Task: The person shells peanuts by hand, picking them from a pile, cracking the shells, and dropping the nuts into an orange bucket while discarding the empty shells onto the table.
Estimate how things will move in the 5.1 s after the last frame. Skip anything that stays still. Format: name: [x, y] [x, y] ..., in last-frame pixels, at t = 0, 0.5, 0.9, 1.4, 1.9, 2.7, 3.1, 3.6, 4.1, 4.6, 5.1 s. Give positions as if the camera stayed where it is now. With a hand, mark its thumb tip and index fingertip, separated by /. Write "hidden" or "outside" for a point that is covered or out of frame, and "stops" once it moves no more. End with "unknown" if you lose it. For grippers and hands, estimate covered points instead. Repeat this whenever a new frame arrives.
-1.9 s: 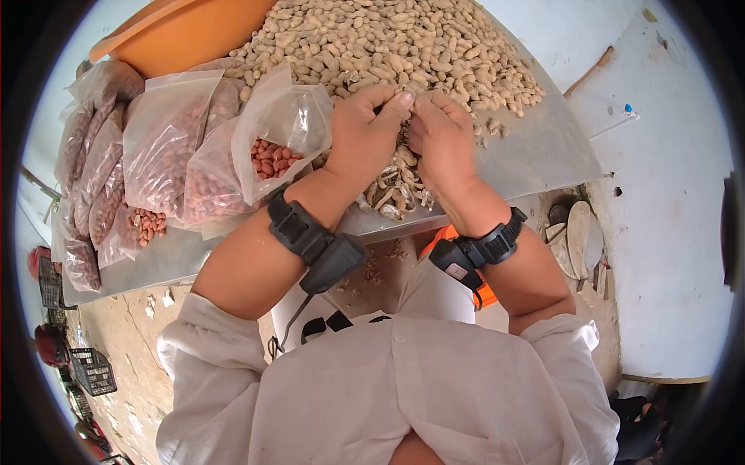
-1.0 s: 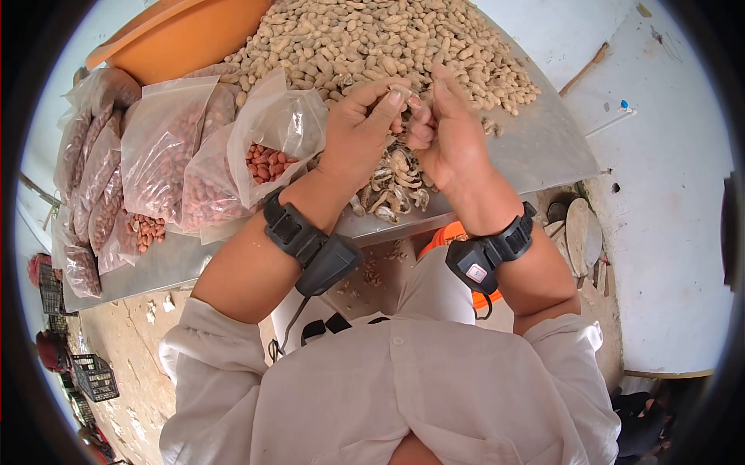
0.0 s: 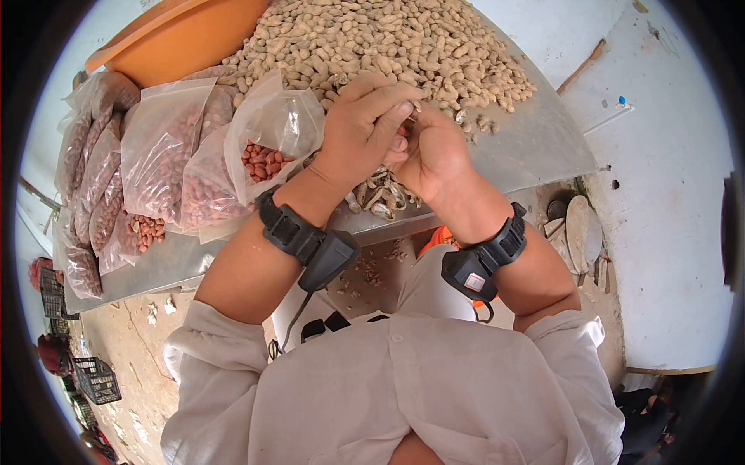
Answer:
peanut in tan shell: [414, 109] [416, 127] [429, 123] [421, 125] hidden hidden hidden hidden hidden hidden hidden
red peanut kernels: [403, 131] [412, 124] [418, 123] [424, 122] [430, 123] hidden hidden hidden hidden hidden hidden
small peanut pod: hidden hidden hidden hidden hidden hidden hidden [465, 103] [440, 91] [426, 128] hidden
left hand: [406, 107]/[415, 95] [387, 90]/[396, 79] [416, 130]/[425, 108] [416, 132]/[417, 122] [398, 111]/[399, 103] [417, 130]/[411, 91] [406, 131]/[409, 118] [406, 123]/[414, 106] [404, 117]/[408, 97] stops
right hand: [406, 105]/[400, 110] [424, 103]/[402, 101] [454, 96]/[423, 93] [447, 97]/[409, 98] [454, 100]/[424, 95] [321, 58]/[303, 55] [466, 73]/[460, 66] [474, 107]/[470, 101] [447, 92]/[440, 88] [432, 137]/[428, 127] [497, 96]/[490, 82]

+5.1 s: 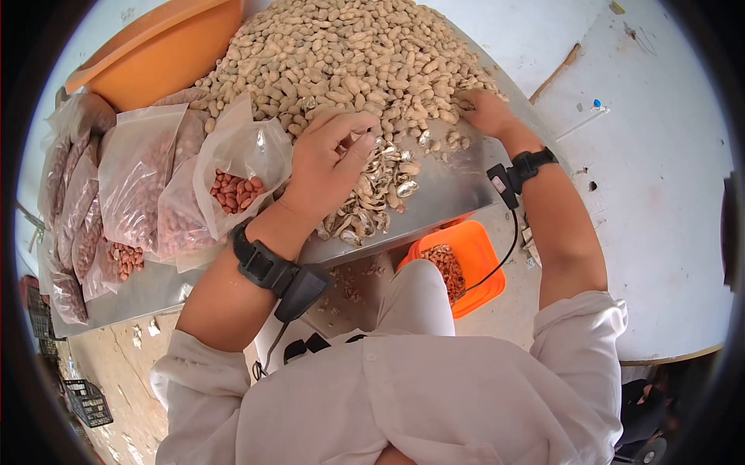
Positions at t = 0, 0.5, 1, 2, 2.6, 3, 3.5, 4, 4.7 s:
peanut in tan shell: hidden [464, 118] [468, 114] [368, 128] [376, 127] [381, 139] hidden hidden hidden
peanut in tan shell: hidden hidden hidden hidden hidden hidden [467, 119] [444, 116] [390, 127]
right hand: [467, 111]/[460, 97] [468, 128]/[459, 117] [468, 117]/[464, 107] [378, 142]/[376, 142] [386, 123]/[377, 145] [397, 118]/[379, 136] [468, 123]/[466, 120] [448, 128]/[448, 119] [397, 133]/[389, 124]

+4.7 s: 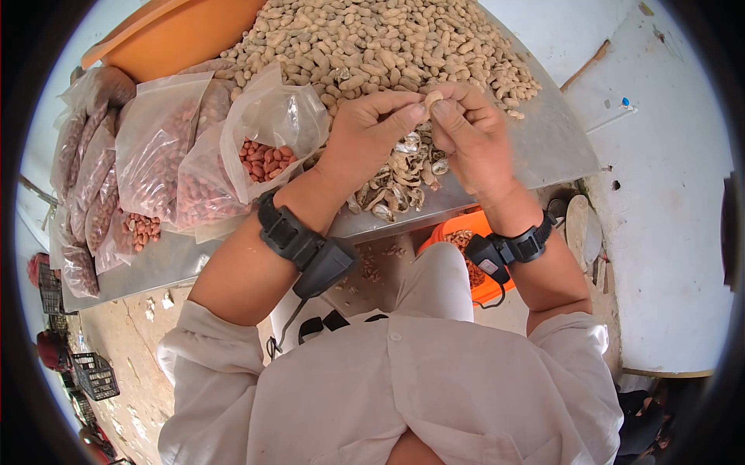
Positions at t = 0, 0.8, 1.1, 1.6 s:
right hand: [440, 105]/[432, 96] [439, 105]/[428, 104] [436, 104]/[431, 106] [470, 101]/[461, 99]

